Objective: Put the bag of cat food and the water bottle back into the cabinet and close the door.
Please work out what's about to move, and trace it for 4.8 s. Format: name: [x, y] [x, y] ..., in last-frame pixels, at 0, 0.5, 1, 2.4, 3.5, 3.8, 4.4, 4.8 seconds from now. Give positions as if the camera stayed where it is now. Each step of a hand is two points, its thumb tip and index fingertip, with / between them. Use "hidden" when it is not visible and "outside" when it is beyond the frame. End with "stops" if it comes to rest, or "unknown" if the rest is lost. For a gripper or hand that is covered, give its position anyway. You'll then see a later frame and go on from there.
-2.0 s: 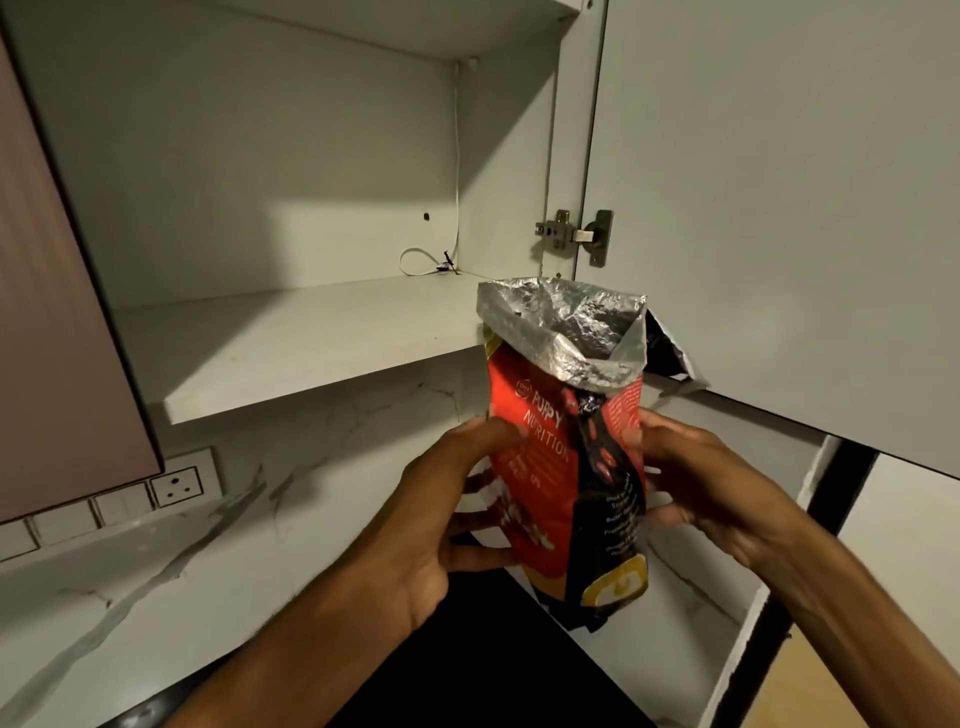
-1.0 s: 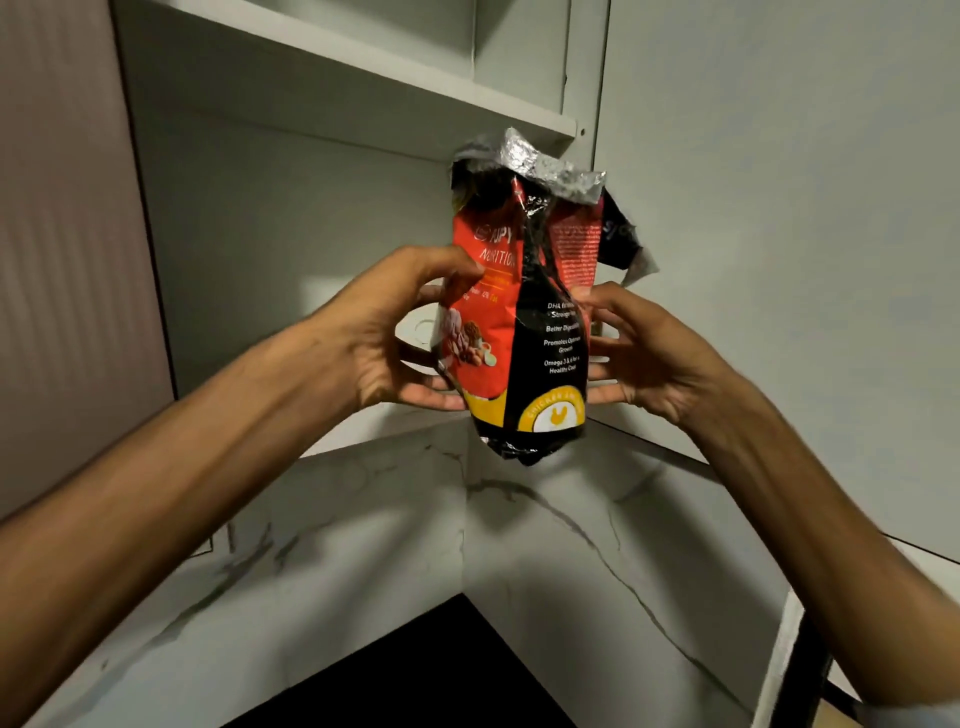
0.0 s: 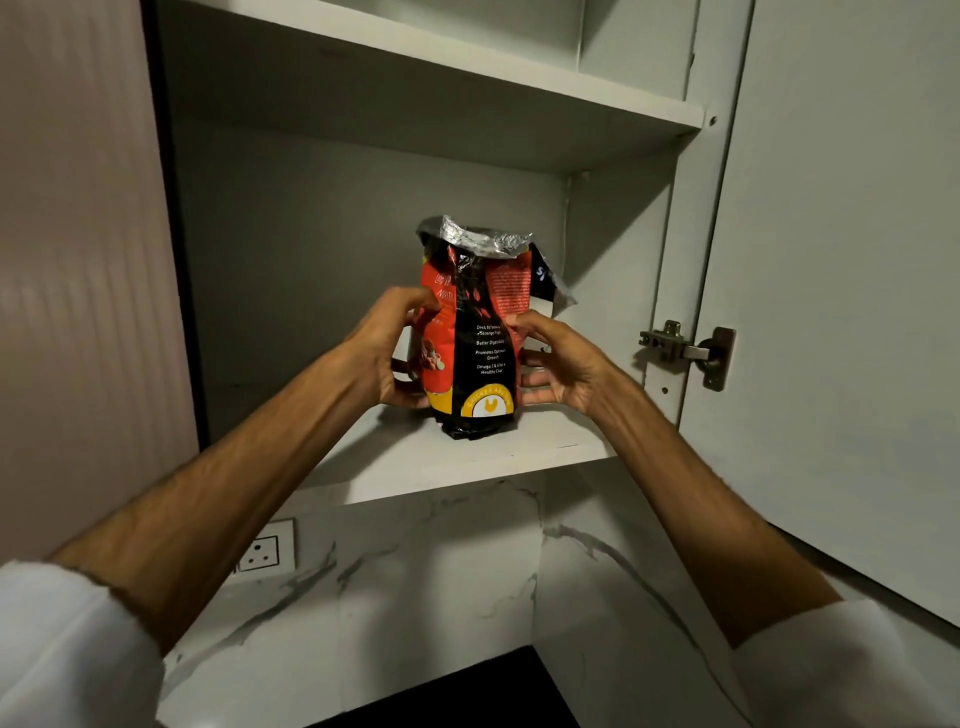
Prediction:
brown cabinet door (right-hinged): [840, 270] [840, 270] [840, 270] [840, 270] outside outside hidden hidden
left hand: [441, 312]/[444, 324] [442, 313]/[433, 327] [458, 326]/[452, 328] unknown
right hand: [502, 325]/[508, 332] [507, 333]/[508, 338] [545, 354]/[537, 357] unknown

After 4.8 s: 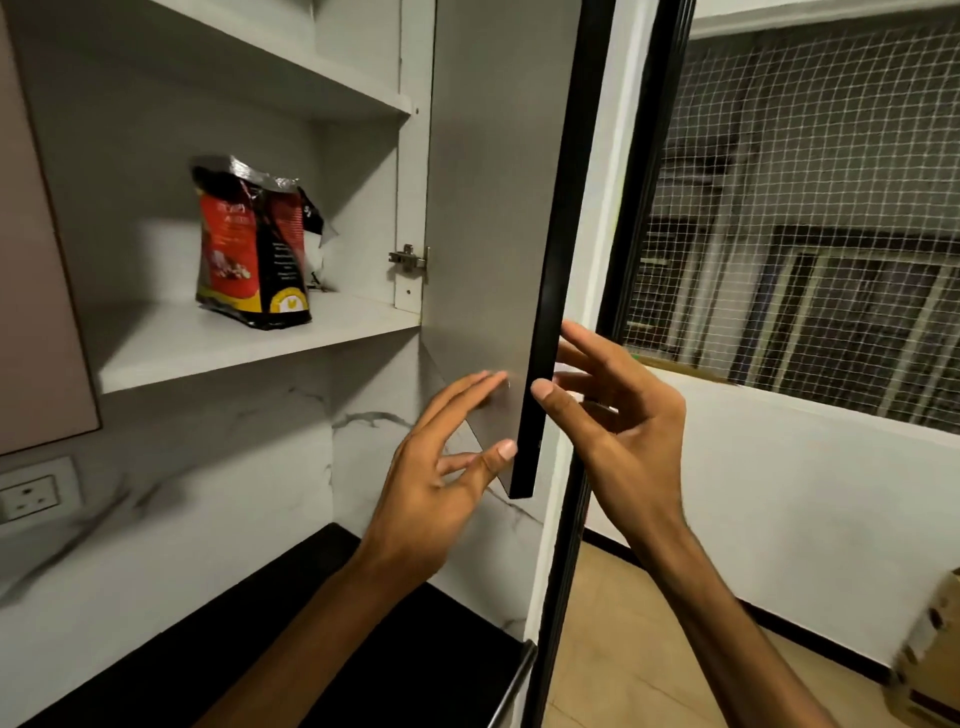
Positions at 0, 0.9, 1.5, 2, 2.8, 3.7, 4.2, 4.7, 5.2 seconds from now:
brown cabinet door (right-hinged): [498, 210] [363, 196] [294, 188] [269, 176] [264, 171] [277, 151] stops
brown cabinet door (left-hinged): [33, 278] [33, 278] [33, 278] [33, 278] [33, 278] outside outside outside outside
left hand: [510, 441]/[503, 371] [279, 443]/[312, 415] [161, 449]/[192, 428] [110, 463]/[153, 439] [96, 448]/[129, 431] outside [26, 462]/[1, 462] [44, 505]/[20, 497] [26, 550]/[14, 538]
right hand: [542, 380]/[574, 310] [304, 386]/[331, 304] [193, 384]/[214, 306] [156, 377]/[160, 303] [135, 369]/[136, 303] [81, 393]/[87, 349] [70, 425]/[80, 350] [96, 462]/[98, 375] [92, 509]/[103, 412]

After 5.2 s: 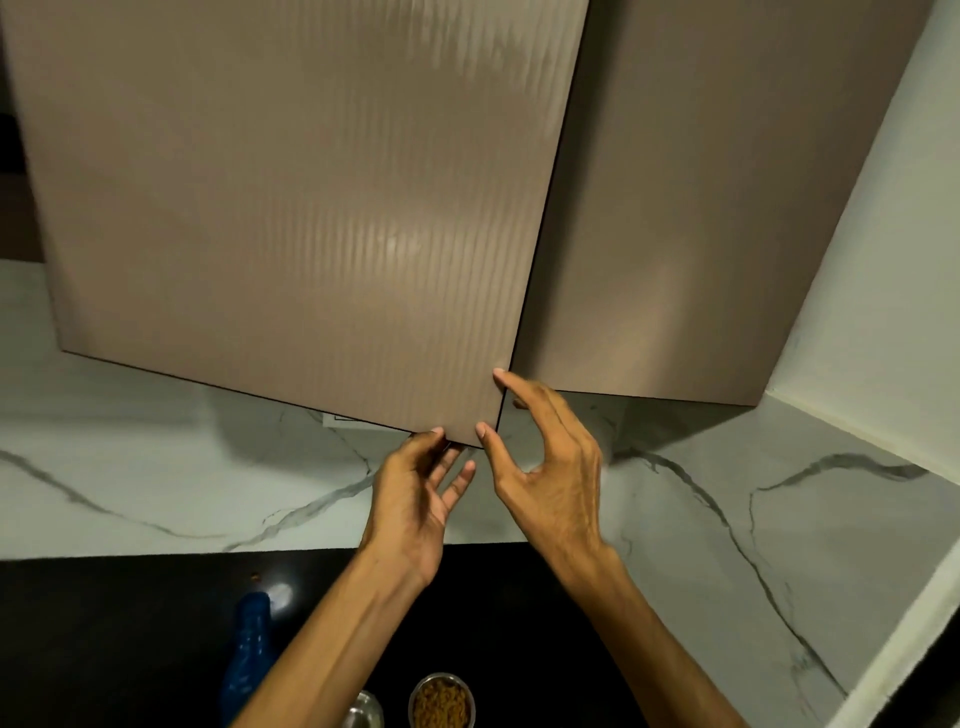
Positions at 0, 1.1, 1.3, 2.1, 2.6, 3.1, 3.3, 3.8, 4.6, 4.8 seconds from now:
brown cabinet door (left-hinged): [297, 203] [266, 174] [231, 171] outside outside outside outside outside stops
left hand: [449, 435]/[447, 426] [372, 536]/[362, 530] [322, 569]/[296, 534] outside unknown
right hand: [483, 426]/[507, 371] [401, 547]/[420, 443] [346, 593]/[368, 467] outside unknown

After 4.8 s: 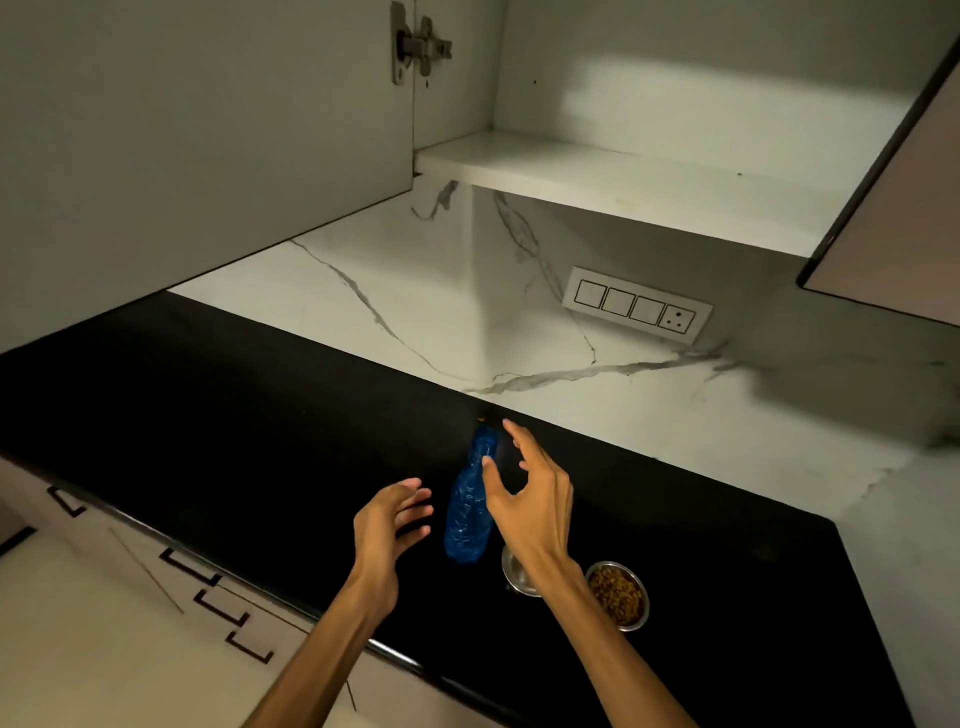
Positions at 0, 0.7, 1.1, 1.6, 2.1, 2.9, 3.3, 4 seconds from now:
blue plastic water bottle: [471, 501] [475, 487] [472, 485] [471, 483] [477, 455] [514, 379] [527, 369] [561, 325]
left hand: [408, 487]/[421, 482] [477, 541]/[438, 502] [476, 533]/[457, 497] [479, 521]/[462, 494] [483, 502]/[466, 470] [521, 435]/[496, 395] [529, 430]/[507, 391] [560, 391]/[531, 352]
right hand: [484, 459]/[507, 420] [454, 512]/[499, 467] [450, 514]/[487, 472] [448, 510]/[485, 472] [454, 479]/[493, 443] [490, 393]/[525, 365] [500, 380]/[536, 352] [527, 329]/[568, 298]

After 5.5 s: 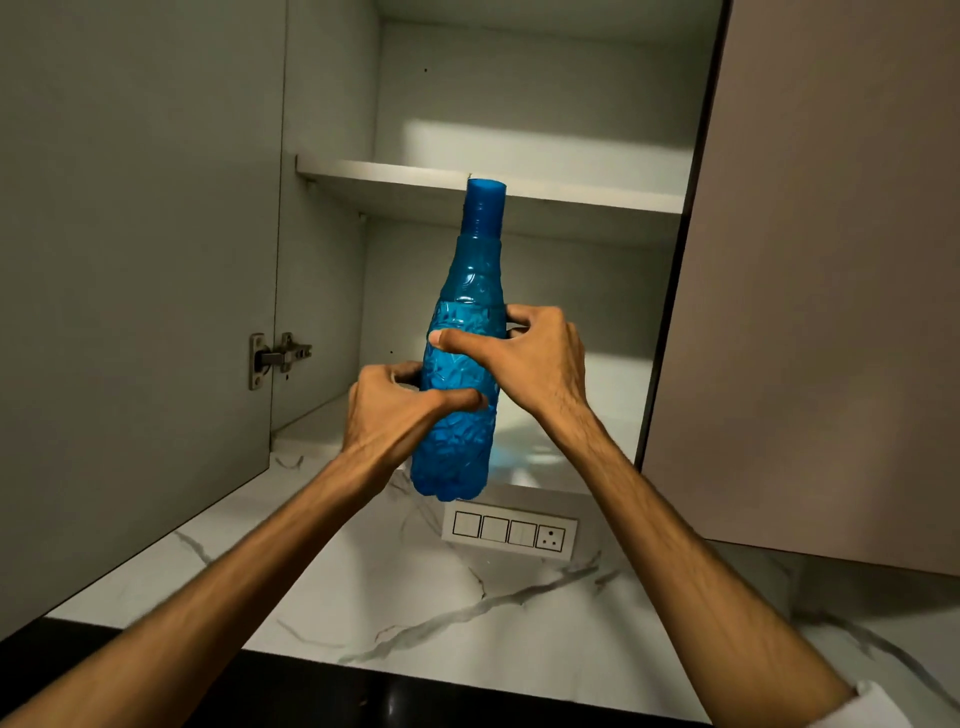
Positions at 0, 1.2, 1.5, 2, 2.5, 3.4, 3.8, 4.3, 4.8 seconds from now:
brown cabinet door (left-hinged): [135, 270] [135, 270] [135, 270] [135, 270] [135, 270] [135, 270] [135, 270] [135, 270] outside
blue plastic water bottle: [465, 345] [444, 328] [444, 328] [441, 329] [449, 339] stops
left hand: [474, 398]/[444, 372] [462, 357]/[442, 348] [461, 362]/[440, 350] [444, 355]/[417, 339] [426, 342]/[409, 334] [213, 385]/[161, 317] unknown
right hand: [443, 323]/[475, 311] [435, 312]/[461, 307] [432, 313]/[462, 307] [437, 316]/[484, 303] [429, 315]/[465, 307] [237, 327]/[285, 292] outside unknown

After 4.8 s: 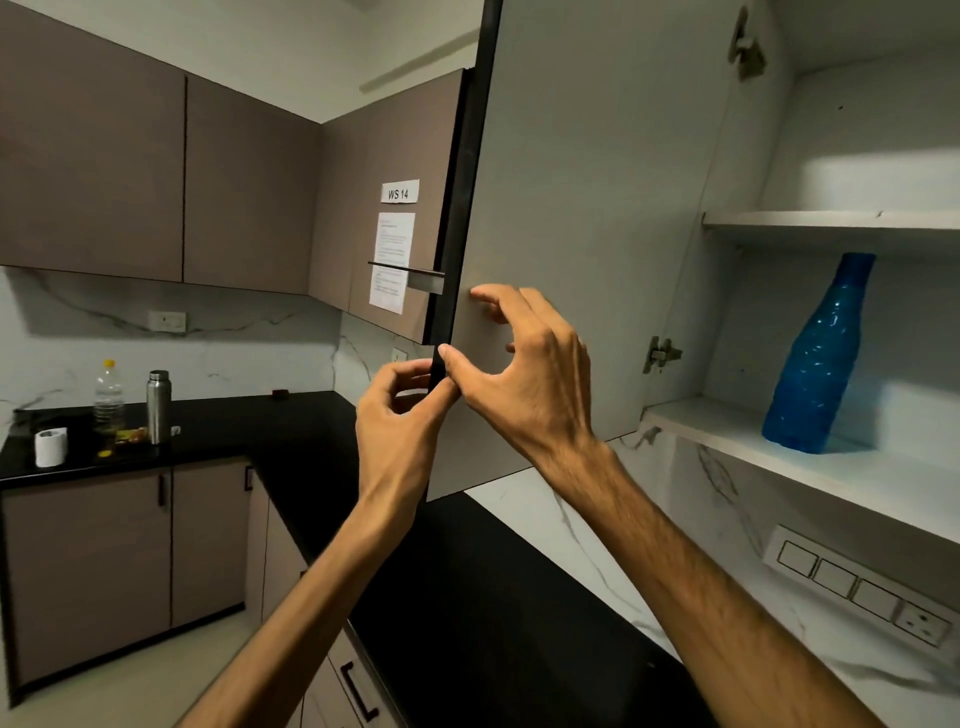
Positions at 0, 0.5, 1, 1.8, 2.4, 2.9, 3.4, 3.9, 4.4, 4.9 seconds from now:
brown cabinet door (left-hinged): [578, 225] [617, 255] [739, 281] [808, 315] [815, 339] [815, 346] [811, 348] [809, 353] [822, 369] [822, 369]
left hand: [450, 373]/[435, 359] [567, 411]/[549, 409] [789, 482]/[743, 467] outside outside outside outside outside outside outside
right hand: [442, 340]/[476, 292] [553, 368]/[601, 318] [775, 418]/[846, 360] outside outside outside outside outside outside outside

